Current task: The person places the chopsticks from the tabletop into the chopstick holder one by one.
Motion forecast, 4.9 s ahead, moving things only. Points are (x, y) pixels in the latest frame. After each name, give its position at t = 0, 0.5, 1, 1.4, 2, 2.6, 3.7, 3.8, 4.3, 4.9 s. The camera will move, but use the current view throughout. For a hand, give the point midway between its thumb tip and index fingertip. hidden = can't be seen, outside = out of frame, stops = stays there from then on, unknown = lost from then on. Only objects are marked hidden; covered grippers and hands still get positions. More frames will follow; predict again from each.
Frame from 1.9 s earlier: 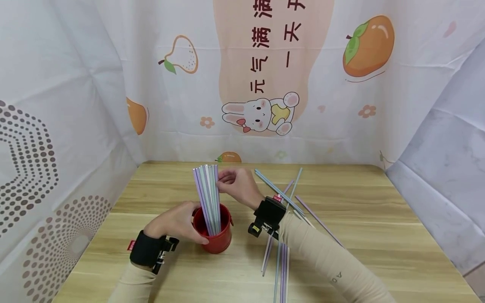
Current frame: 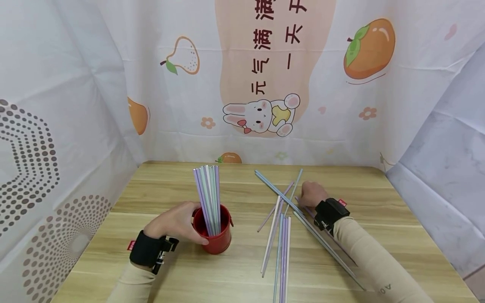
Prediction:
purple straw-like chopstick: (325, 231) (324, 230) (325, 231) (318, 214) (301, 204) (268, 180) (228, 181) (225, 185) (221, 196) (218, 198)
right hand: (310, 204) (307, 202) (307, 199) (308, 195) (290, 179) (267, 154) (234, 154) (231, 159) (223, 176) (221, 184)

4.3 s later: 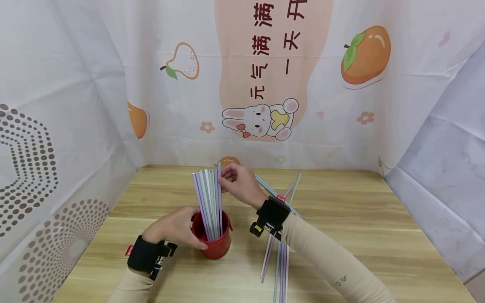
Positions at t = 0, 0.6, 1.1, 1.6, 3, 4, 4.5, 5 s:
blue straw-like chopstick: (279, 197) (279, 197) (279, 197) (281, 198) (267, 174) (233, 170) (227, 179) (226, 188)
right hand: (222, 180) (220, 188) (272, 173) (279, 189) (269, 175) (236, 167) (230, 176) (228, 185)

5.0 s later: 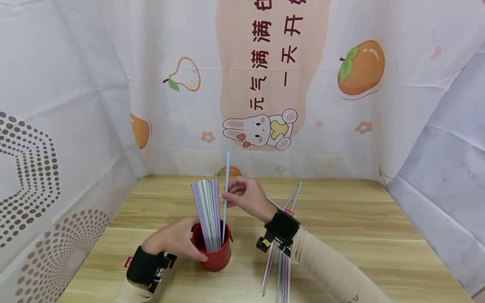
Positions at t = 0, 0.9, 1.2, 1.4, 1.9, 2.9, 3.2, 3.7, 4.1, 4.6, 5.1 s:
blue straw-like chopstick: (226, 198) (221, 210) stops
right hand: (228, 195) (223, 214) (222, 220) (222, 221) (241, 196) (270, 193) (271, 195) (274, 196) (274, 196) (274, 195) (273, 190)

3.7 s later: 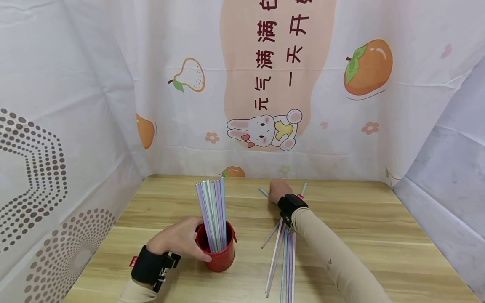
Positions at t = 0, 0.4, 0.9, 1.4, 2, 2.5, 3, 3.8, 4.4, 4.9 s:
blue straw-like chopstick: (284, 211) (284, 212) (284, 212) (282, 202) (268, 192) (258, 182) (242, 169) (228, 189) (227, 201) (225, 209)
right hand: (278, 197) (278, 197) (278, 196) (277, 191) (262, 181) (252, 168) (242, 152) (230, 171) (229, 187) (228, 200)

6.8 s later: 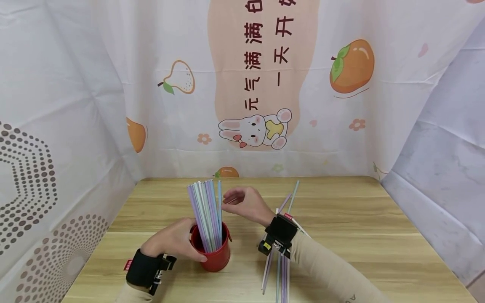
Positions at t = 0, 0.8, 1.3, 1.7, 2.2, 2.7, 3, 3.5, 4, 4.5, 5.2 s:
pale pink straw-like chopstick: hidden hidden (320, 251) (320, 251) (320, 249) (322, 248) (321, 248) (321, 248) (321, 247) (319, 242) (302, 233)
right hand: (226, 205) (253, 197) (277, 206) (291, 215) (300, 221) (304, 219) (306, 224) (307, 225) (308, 224) (306, 214) (288, 206)

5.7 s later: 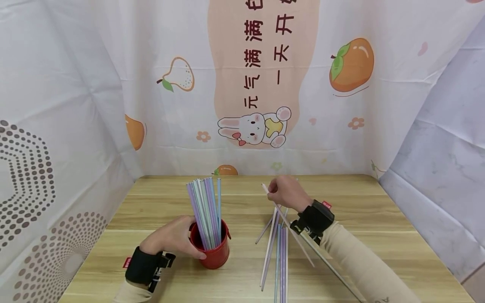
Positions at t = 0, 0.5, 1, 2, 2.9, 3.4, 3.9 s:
pale pink straw-like chopstick: (288, 225) (272, 215) (256, 204) (232, 186) (219, 200) (214, 204) (213, 210)
right hand: (274, 197) (261, 186) (247, 174) (236, 153) (220, 173) (214, 183) (213, 191)

